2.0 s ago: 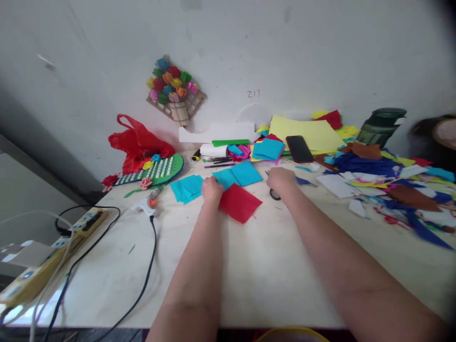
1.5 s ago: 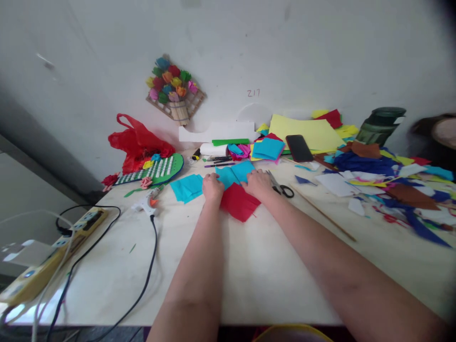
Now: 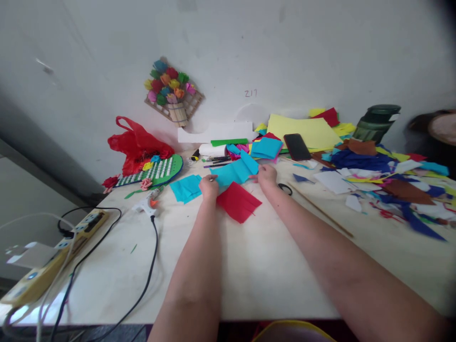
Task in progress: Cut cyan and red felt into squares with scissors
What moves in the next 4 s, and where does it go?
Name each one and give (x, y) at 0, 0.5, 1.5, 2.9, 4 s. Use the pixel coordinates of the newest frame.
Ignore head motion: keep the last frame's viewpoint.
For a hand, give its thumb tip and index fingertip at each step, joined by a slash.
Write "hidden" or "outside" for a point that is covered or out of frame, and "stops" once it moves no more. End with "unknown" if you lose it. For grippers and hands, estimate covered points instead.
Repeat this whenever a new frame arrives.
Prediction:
long cyan felt strip: (234, 172) (231, 176) (225, 183) (227, 193) (238, 191)
left hand: (212, 181)/(216, 176) (207, 177)/(204, 172) (199, 188)/(189, 180) (202, 198)/(195, 187) unknown
right hand: (259, 165)/(254, 166) (254, 169)/(255, 168) (267, 179)/(261, 174) (251, 197)/(251, 193) (285, 174)/(279, 167)

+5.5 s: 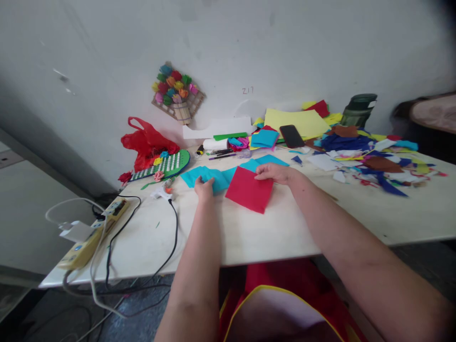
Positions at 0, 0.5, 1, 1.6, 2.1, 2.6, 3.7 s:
long cyan felt strip: hidden (227, 182) (237, 179) (255, 167) stops
red felt piece: (249, 189) (244, 174) (256, 169) (224, 174) (225, 177) stops
right hand: (256, 179)/(259, 177) (250, 166)/(253, 166) (260, 159)/(265, 161) (231, 168)/(235, 168) (230, 169)/(233, 170) (229, 171)/(233, 172) (226, 174)/(227, 171)

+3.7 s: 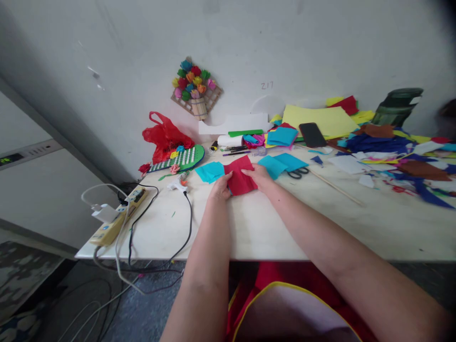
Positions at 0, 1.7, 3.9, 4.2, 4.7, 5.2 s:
red felt piece: (240, 176) (239, 176) (239, 176) (239, 176) (237, 177) (232, 171)
left hand: (234, 172)/(235, 169) (233, 171)/(235, 169) (231, 169)/(234, 168) (231, 169)/(234, 168) (229, 171)/(232, 168) (219, 169)/(232, 165)

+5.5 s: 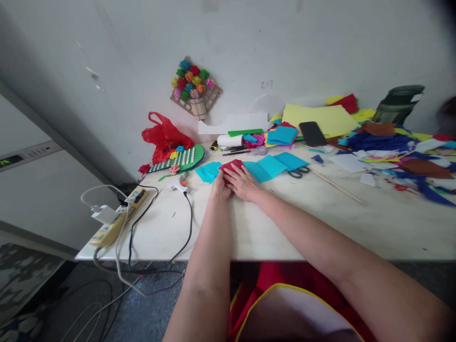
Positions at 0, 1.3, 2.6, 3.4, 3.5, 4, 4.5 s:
red felt piece: (232, 170) (231, 181) (228, 183) (227, 179) (227, 179) stops
left hand: (223, 170)/(229, 167) (220, 171)/(219, 168) (218, 177)/(221, 174) (218, 169)/(223, 166) (218, 170)/(224, 167) (218, 174)/(221, 172) unknown
right hand: (228, 184)/(222, 175) (239, 173)/(236, 169) (234, 187)/(233, 178) unknown

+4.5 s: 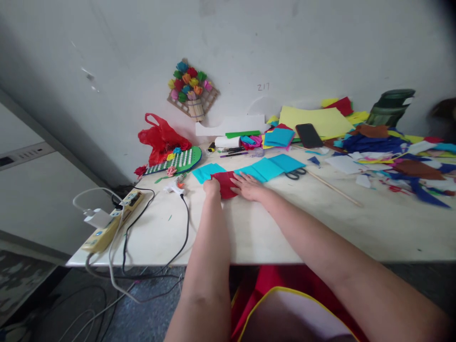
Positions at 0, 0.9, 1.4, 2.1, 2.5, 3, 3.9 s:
red felt piece: (226, 184) (228, 183) (228, 183) (230, 176) (230, 175) (234, 182) (233, 178)
right hand: (230, 188)/(231, 179) (229, 189)/(230, 179) (230, 189)/(231, 178) (231, 188)/(232, 177) (233, 189)/(233, 177) (240, 184)/(241, 175) (244, 181)/(244, 172)

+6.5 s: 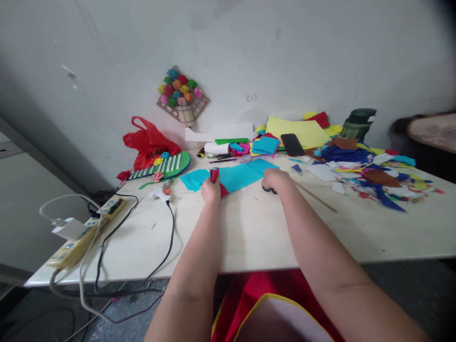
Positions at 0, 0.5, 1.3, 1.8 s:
black-handled scissors: (268, 186) (267, 188) (250, 193) (257, 188)
right hand: (265, 187)/(265, 182) (266, 192)/(265, 191) (251, 196)/(243, 189) (246, 193)/(255, 192)

